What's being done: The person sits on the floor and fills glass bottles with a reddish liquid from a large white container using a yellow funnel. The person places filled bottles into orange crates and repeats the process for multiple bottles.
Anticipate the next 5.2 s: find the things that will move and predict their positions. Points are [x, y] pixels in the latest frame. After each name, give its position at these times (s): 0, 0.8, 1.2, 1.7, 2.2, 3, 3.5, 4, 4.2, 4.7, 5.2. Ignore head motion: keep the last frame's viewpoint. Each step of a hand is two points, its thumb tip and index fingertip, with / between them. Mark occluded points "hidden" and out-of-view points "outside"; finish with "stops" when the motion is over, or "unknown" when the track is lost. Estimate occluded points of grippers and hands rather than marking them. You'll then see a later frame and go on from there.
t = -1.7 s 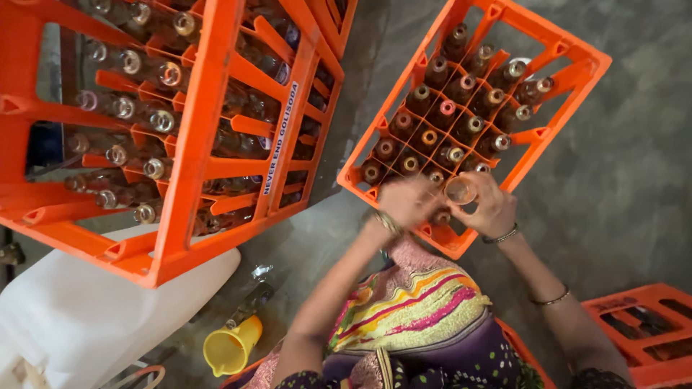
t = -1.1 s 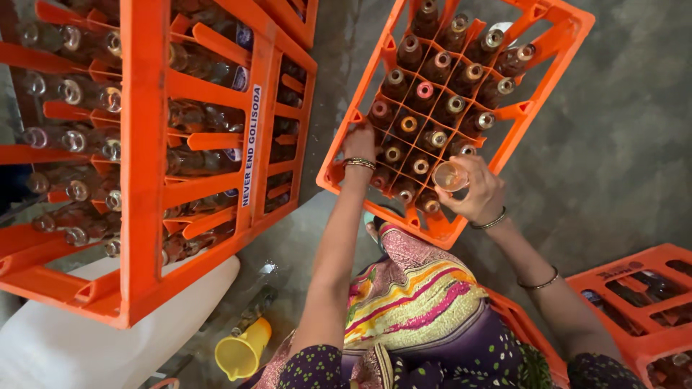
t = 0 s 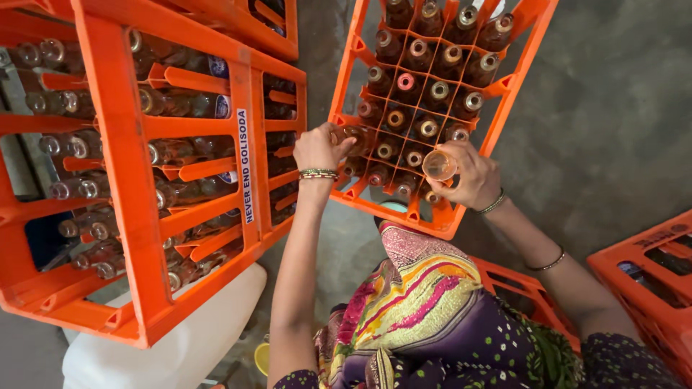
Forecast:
small clear plastic measuring cup: [439, 165] [441, 162] [445, 161] [445, 164] [444, 166] [438, 167] [440, 148] hidden hidden hidden [219, 329]
pink-rimmed glass bottle of orange syrup: [369, 110] [369, 110] [369, 110] [369, 110] hidden hidden [336, 79] [399, 218] [397, 242] [311, 299] outside
left hand: [354, 141]/[337, 135] [330, 136]/[311, 122] [360, 156]/[348, 135] [361, 140]/[361, 141] [366, 107]/[366, 103] [371, 110]/[370, 115] [328, 94]/[301, 52] [371, 170]/[368, 156] [382, 181]/[378, 174] [365, 345]/[273, 289] [238, 382]/outside
right hand: [430, 176]/[442, 147] [430, 172]/[444, 143] [433, 172]/[447, 141] [435, 175]/[446, 144] [434, 176]/[446, 146] [430, 178]/[438, 147] [429, 162]/[443, 129] [425, 110]/[411, 90] [413, 131]/[395, 102] [351, 187]/[328, 176] [218, 337]/[208, 316]

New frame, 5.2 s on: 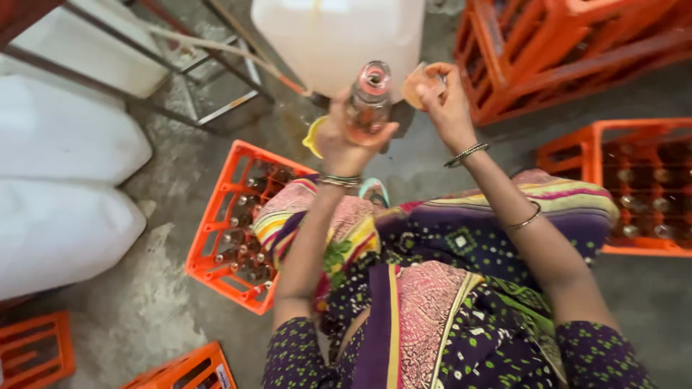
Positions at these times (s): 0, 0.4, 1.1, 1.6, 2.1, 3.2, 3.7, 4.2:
small clear plastic measuring cup: [419, 89] [339, 124] [321, 122] stops
pink-rimmed glass bottle of orange syrup: [369, 105] [289, 140] [271, 132] [271, 125] [271, 123] [267, 119] stops
left hand: [395, 127]/[355, 95] [287, 160]/[266, 137] [249, 145]/[244, 122] [249, 133]/[246, 114] [250, 127]/[244, 111] [239, 116]/[238, 104] stops
right hand: [420, 91]/[428, 72] [337, 139]/[332, 110] [319, 137]/[316, 107] stops

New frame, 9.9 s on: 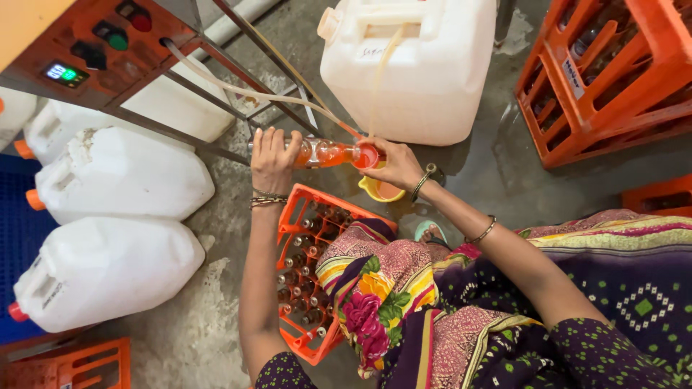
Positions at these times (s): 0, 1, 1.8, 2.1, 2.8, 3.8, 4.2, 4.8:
small clear plastic measuring cup: [365, 157] [424, 131] [479, 175] [474, 215] [473, 209] [477, 197] stops
pink-rimmed glass bottle of orange syrup: [318, 153] [373, 145] [433, 142] [428, 147] [451, 159] outside outside hidden
left hand: [288, 147]/[293, 132] [364, 156]/[352, 134] [441, 154]/[424, 127] [434, 155]/[423, 125] [455, 169]/[448, 137] [582, 206]/[586, 189] [461, 284]/[467, 286] [419, 216]/[407, 212]
right hand: [362, 172]/[361, 143] [419, 161]/[417, 126] [472, 173]/[477, 150] [468, 204]/[473, 187] [475, 197]/[477, 185] outside outside unknown

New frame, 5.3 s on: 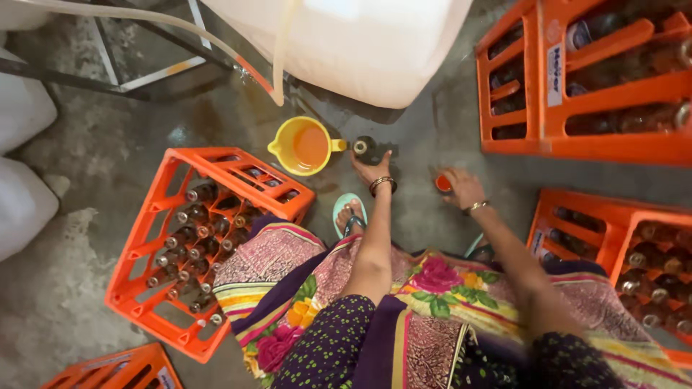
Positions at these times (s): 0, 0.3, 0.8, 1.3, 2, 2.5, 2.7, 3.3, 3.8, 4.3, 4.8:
small clear plastic measuring cup: [443, 183] [446, 188] [440, 161] [404, 142] [290, 169] [287, 167] [286, 169] [280, 183] [280, 184] stops
greenish glass soda bottle: [367, 150] [367, 151] [373, 174] [329, 167] [288, 175] [288, 178] [292, 177] [295, 175] stops
left hand: [391, 150]/[349, 149] [384, 144]/[352, 146] [389, 169]/[362, 163] [352, 189]/[317, 169] [312, 201]/[274, 178] [315, 203]/[277, 180] [314, 204]/[276, 180] [314, 202]/[273, 173] stops
right hand: [445, 200]/[442, 170] [444, 197]/[443, 173] [434, 172]/[441, 149] [396, 179]/[396, 131] [287, 214]/[256, 167] [286, 212]/[253, 168] [283, 215]/[250, 172] [275, 227]/[239, 189] [277, 230]/[236, 193] [276, 232]/[238, 194] [273, 234]/[233, 197]

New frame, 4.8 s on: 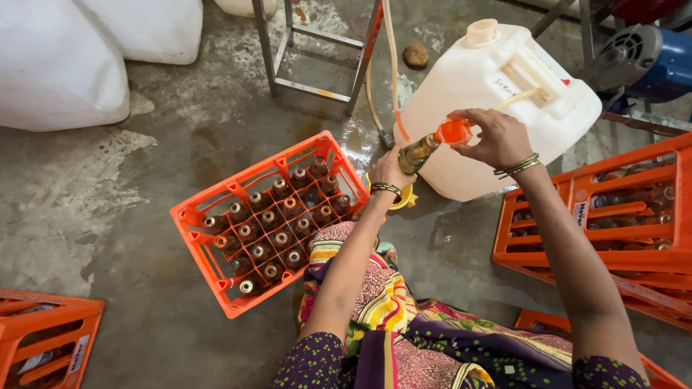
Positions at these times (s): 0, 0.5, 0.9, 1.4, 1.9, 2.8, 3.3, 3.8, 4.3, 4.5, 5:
small clear plastic measuring cup: [455, 132] [456, 132] [457, 132] [456, 132] [456, 132] [454, 133] [452, 134] [449, 135] [444, 139] [464, 147] [412, 244]
greenish glass soda bottle: [418, 153] [418, 154] [418, 154] [417, 154] [418, 154] [418, 153] [419, 154] [421, 153] [419, 155] [408, 153] [392, 144]
left hand: [414, 178]/[402, 148] [415, 177]/[403, 146] [414, 177]/[402, 146] [415, 177]/[403, 145] [415, 178]/[403, 145] [415, 176]/[403, 147] [415, 178]/[402, 146] [416, 176]/[404, 151] [416, 178]/[406, 150] [414, 179]/[401, 147] [406, 165]/[391, 132]
right hand: [453, 147]/[451, 116] [454, 147]/[452, 116] [455, 146]/[452, 117] [456, 145]/[452, 116] [458, 145]/[451, 116] [461, 145]/[450, 118] [461, 143]/[448, 116] [462, 142]/[445, 118] [451, 142]/[443, 121] [463, 160]/[472, 141] [406, 244]/[412, 231]

